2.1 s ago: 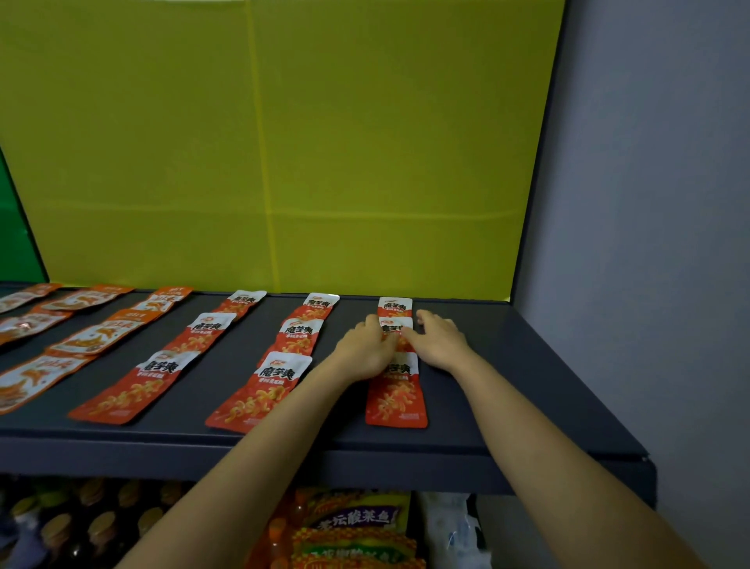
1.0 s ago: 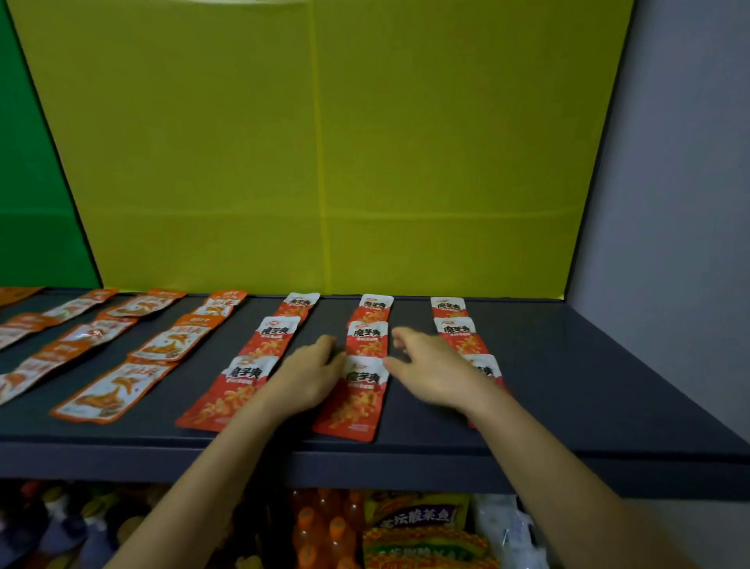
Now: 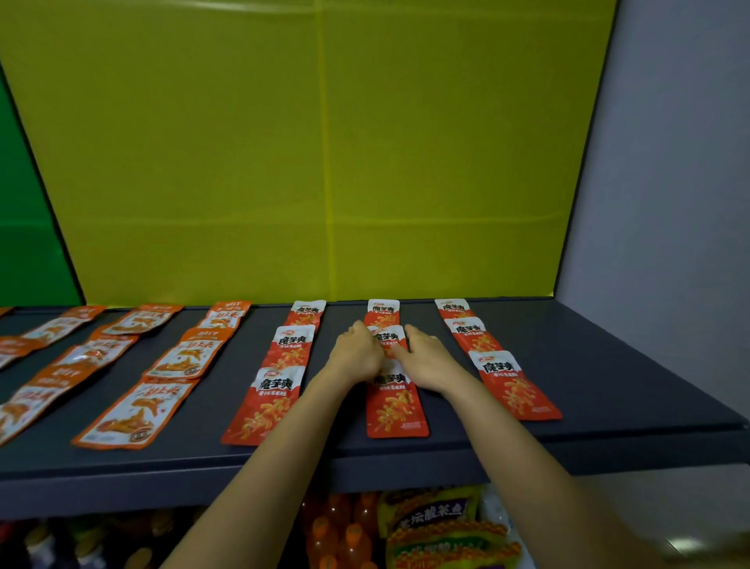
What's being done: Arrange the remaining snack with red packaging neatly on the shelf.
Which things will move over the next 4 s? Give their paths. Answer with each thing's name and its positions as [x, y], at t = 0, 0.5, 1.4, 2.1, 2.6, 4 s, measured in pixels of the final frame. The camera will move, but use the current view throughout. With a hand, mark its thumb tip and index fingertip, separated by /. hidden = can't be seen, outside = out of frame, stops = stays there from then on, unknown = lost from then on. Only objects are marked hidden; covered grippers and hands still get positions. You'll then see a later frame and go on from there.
left hand: [377, 337]/[365, 335] [377, 341]/[364, 332] [272, 334]/[266, 337] [273, 341]/[271, 342] [257, 363]/[262, 354] [142, 378]/[155, 355]
right hand: [391, 340]/[398, 336] [391, 340]/[395, 336] [305, 338]/[318, 334] [306, 339]/[321, 327] [299, 374]/[297, 341] [171, 381]/[199, 351]

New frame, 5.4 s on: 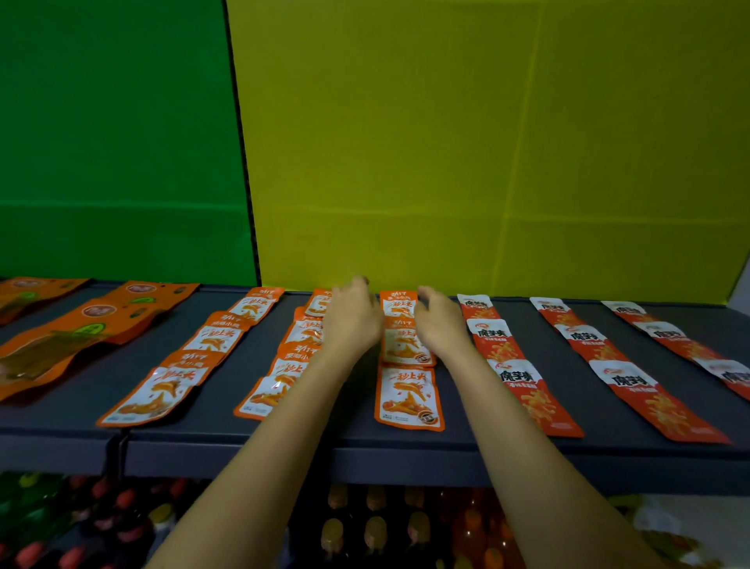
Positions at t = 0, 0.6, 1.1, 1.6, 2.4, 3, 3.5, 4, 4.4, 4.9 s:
small orange and white snack packet: [305, 332] [321, 333] [322, 331] [310, 332] stops
large orange spicy strip pouch: [56, 346] [56, 346] [56, 346] [56, 346] [56, 346] [56, 346] [56, 346] [56, 346] [56, 346] [74, 354]
left hand: [364, 290]/[361, 285] [298, 319]/[289, 318] [300, 316]/[300, 315] [274, 332]/[278, 340] [284, 358]/[284, 330] [158, 343]/[172, 328] [151, 357]/[179, 333] [158, 357]/[178, 344] [42, 318]/[74, 313] [30, 328]/[43, 324]
right hand: [419, 300]/[417, 287] [335, 307]/[346, 316] [333, 310]/[336, 305] [331, 325]/[343, 319] [309, 353]/[334, 317] [227, 343]/[240, 315] [186, 365]/[210, 344] [194, 366]/[210, 355] [147, 334]/[172, 308] [81, 328]/[111, 326]

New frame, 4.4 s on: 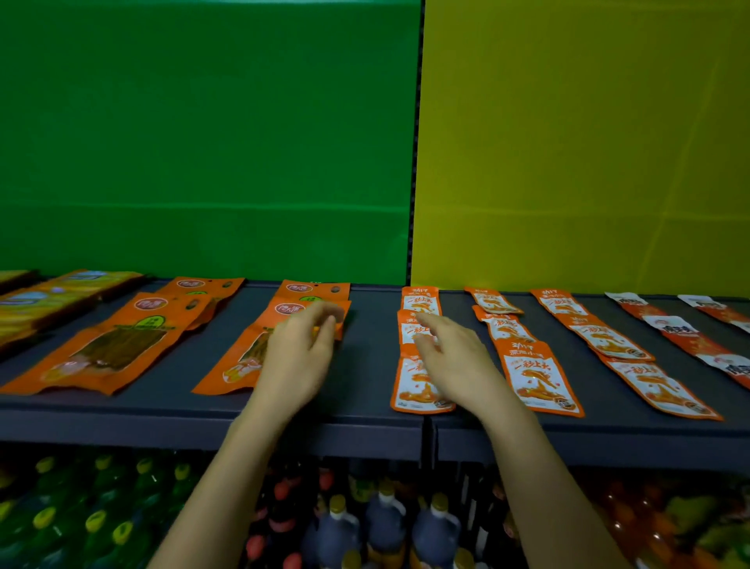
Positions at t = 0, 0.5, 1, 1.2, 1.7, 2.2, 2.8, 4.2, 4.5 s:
large orange spicy strip pouch: [252, 350] [289, 347] [293, 354] [291, 354] [307, 341] stops
left hand: [330, 313]/[343, 308] [262, 323]/[258, 320] [256, 326]/[252, 313] [255, 326]/[254, 311] [238, 312]/[239, 291] [103, 301]/[104, 292] [102, 318]/[117, 310] outside outside
right hand: [417, 327]/[414, 304] [316, 323]/[325, 322] [319, 325]/[328, 313] [315, 328]/[334, 307] [314, 317]/[336, 300] [188, 298]/[211, 296] [163, 321]/[184, 311] [44, 298]/[81, 279] outside/[53, 296]

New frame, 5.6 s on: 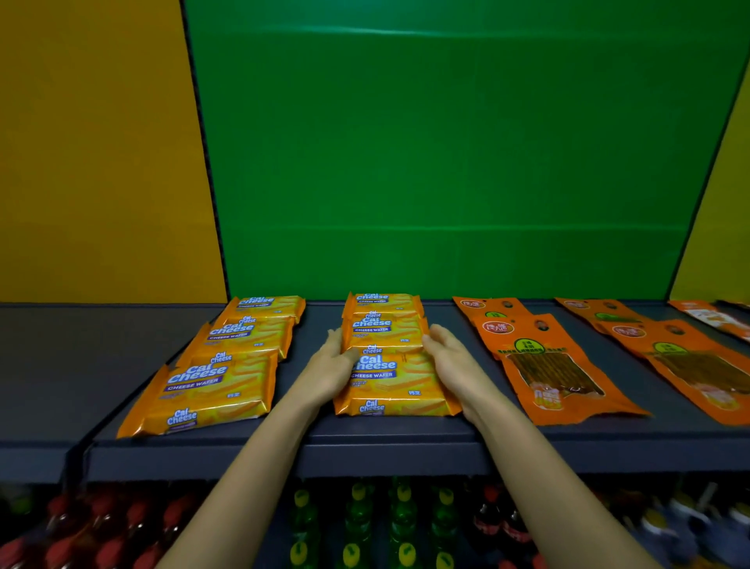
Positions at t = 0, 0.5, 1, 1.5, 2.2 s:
yellow Cal Cheese wafer pack: [395, 382] [377, 386] stops
yellow Cal Cheese wafer pack: [203, 394] [203, 394] [224, 392] [226, 389] [218, 388]
left hand: [369, 344]/[355, 322] [215, 332]/[210, 316] [181, 366]/[191, 345] [192, 360]/[198, 338] [178, 346]/[181, 322]
right hand: [423, 333]/[424, 323] [359, 328]/[354, 306] [251, 364]/[283, 335] [244, 367]/[258, 345] [256, 358]/[278, 336]

